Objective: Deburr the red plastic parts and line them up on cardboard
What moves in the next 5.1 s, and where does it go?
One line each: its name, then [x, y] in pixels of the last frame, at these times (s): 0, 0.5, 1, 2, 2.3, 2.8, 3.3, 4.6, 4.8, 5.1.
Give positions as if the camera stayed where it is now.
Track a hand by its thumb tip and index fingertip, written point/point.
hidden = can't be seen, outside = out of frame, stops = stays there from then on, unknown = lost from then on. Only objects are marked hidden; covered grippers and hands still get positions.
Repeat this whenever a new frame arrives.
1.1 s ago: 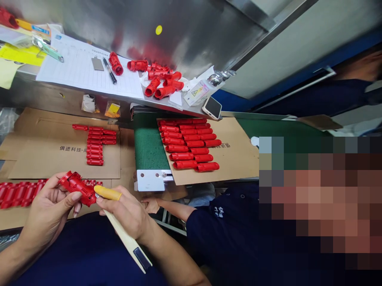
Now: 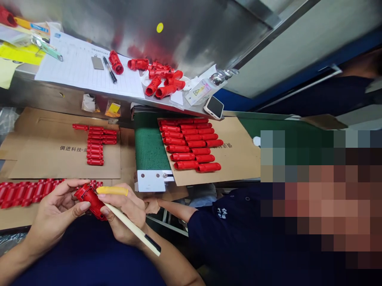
cream utility knife: [130, 225] [128, 223] [129, 224] [120, 237] [141, 199] [139, 228] [136, 222] [153, 219] [160, 223] [163, 229]
red plastic tube part: [93, 199] hidden hidden hidden hidden hidden hidden hidden [101, 213] [134, 200]
left hand: [90, 201]/[87, 183] [92, 201]/[89, 184] [89, 200]/[86, 183] [90, 200]/[81, 185] [81, 192]/[81, 177] [81, 192]/[74, 174] [81, 191]/[76, 175] [83, 189]/[89, 175] [98, 188]/[98, 175] [113, 182]/[111, 174]
right hand: [102, 210]/[96, 197] [102, 208]/[96, 196] [101, 209]/[96, 197] [99, 207]/[92, 200] [121, 199]/[116, 193] [111, 213]/[105, 203] [106, 214]/[102, 204] [125, 203]/[122, 195] [132, 202]/[131, 194] [135, 210]/[133, 202]

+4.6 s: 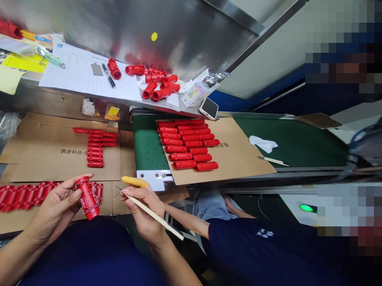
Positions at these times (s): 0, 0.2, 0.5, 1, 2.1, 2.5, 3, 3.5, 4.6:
cream utility knife: [152, 214] [159, 219] [162, 225] [149, 248] [161, 214] [161, 215] [144, 192] [134, 202] [133, 202]
red plastic tube part: [88, 198] [97, 196] [115, 190] [108, 194] [106, 197] [107, 190] stops
red plastic tube part: [95, 165] [95, 165] [95, 165] [95, 165] [95, 165] [99, 162] [102, 187] [93, 191] [93, 204]
left hand: [85, 188]/[90, 175] [100, 187]/[99, 175] [113, 182]/[112, 174] [102, 183]/[106, 173] [114, 186]/[110, 184] [107, 168]/[105, 162] [99, 195]/[107, 183] [79, 187]/[78, 197] [94, 201]/[105, 200]
right hand: [125, 200]/[123, 193] [132, 200]/[131, 192] [135, 207]/[133, 200] [119, 222]/[115, 211] [151, 216]/[144, 211] [140, 209]/[136, 209] [117, 187]/[119, 186] [109, 190]/[112, 200] [103, 198]/[108, 207]

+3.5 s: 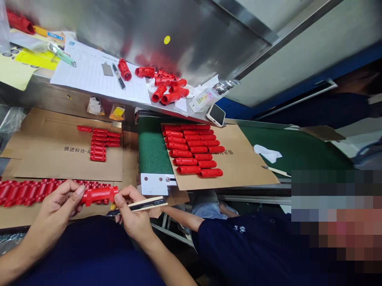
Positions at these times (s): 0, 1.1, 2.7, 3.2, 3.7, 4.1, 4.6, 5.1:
cream utility knife: [138, 207] [137, 206] [165, 209] [148, 197] [133, 203] [135, 213] [142, 214] [139, 211]
red plastic tube part: [100, 195] [98, 207] [154, 71] stops
red plastic tube part: [98, 159] [98, 159] [102, 158] [98, 173] [94, 196] [93, 199] [95, 199] [99, 194]
left hand: [84, 189]/[81, 198] [99, 203]/[109, 204] [105, 152]/[100, 153] [98, 178]/[96, 180] [85, 204]/[79, 194] [77, 195]/[77, 195] [67, 193]/[77, 193] [91, 198]/[83, 186]
right hand: [115, 193]/[116, 203] [108, 201]/[112, 210] [148, 194]/[139, 196] [124, 185]/[122, 185] [104, 201]/[111, 198] [108, 207]/[109, 204] [114, 206]/[114, 206] [112, 202]/[114, 201]

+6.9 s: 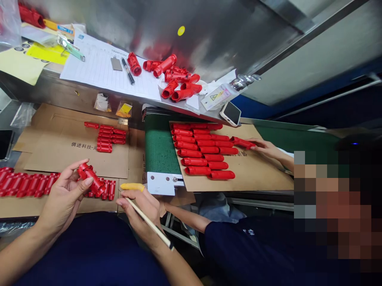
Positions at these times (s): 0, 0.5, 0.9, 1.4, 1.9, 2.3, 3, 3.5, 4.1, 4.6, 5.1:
cream utility knife: [147, 222] [139, 235] [133, 247] [131, 248] [132, 249] [148, 238] [139, 242] [142, 245] [146, 223] hidden hidden
red plastic tube part: [91, 179] [91, 184] [95, 195] [96, 196] [94, 190] [93, 185] [89, 187] [87, 187] [91, 189] hidden hidden
left hand: [93, 175]/[86, 161] [91, 175]/[90, 164] [99, 181]/[109, 177] [102, 182]/[111, 178] unknown
right hand: [119, 199]/[119, 195] [109, 218]/[104, 207] [99, 233]/[90, 224] [98, 234]/[91, 227] [98, 234]/[93, 225] [109, 234]/[107, 226] [112, 214]/[108, 203] [113, 215]/[110, 205] [114, 209]/[112, 201] unknown

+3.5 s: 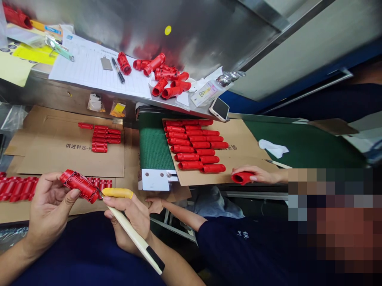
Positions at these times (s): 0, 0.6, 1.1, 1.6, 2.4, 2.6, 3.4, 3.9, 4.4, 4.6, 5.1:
cream utility knife: [134, 237] [139, 216] hidden hidden [191, 238] [209, 231] [217, 224] [178, 213] [157, 202] [157, 203] [168, 206]
red plastic tube part: [81, 185] [85, 187] hidden hidden [188, 185] [182, 186] [169, 190] [126, 190] [111, 191] [111, 190] [125, 187]
red plastic tube part: [244, 178] [244, 178] [244, 178] [244, 178] [264, 195] [255, 193] [250, 202] [173, 191] [147, 185] [147, 186] [163, 188]
left hand: [80, 186]/[68, 179] [86, 185]/[76, 175] unknown

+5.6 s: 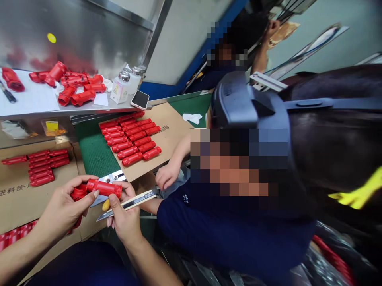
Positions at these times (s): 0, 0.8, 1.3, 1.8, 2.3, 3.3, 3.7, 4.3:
cream utility knife: [129, 204] [143, 198] [147, 193] [150, 208] [55, 241] outside outside [40, 204]
red plastic tube part: [78, 199] [100, 187] [104, 185] [88, 191] outside outside outside outside
red plastic tube part: [104, 189] [123, 181] [128, 178] [139, 171] [139, 171] [139, 171] [139, 171] hidden
left hand: [100, 186]/[97, 179] [123, 178]/[116, 173] [124, 177]/[119, 174] [95, 183]/[94, 172] outside outside outside outside
right hand: [111, 192]/[113, 187] [131, 183]/[129, 181] [138, 179]/[136, 176] [137, 190]/[134, 198] [31, 234]/[11, 230] outside outside outside/[18, 228]

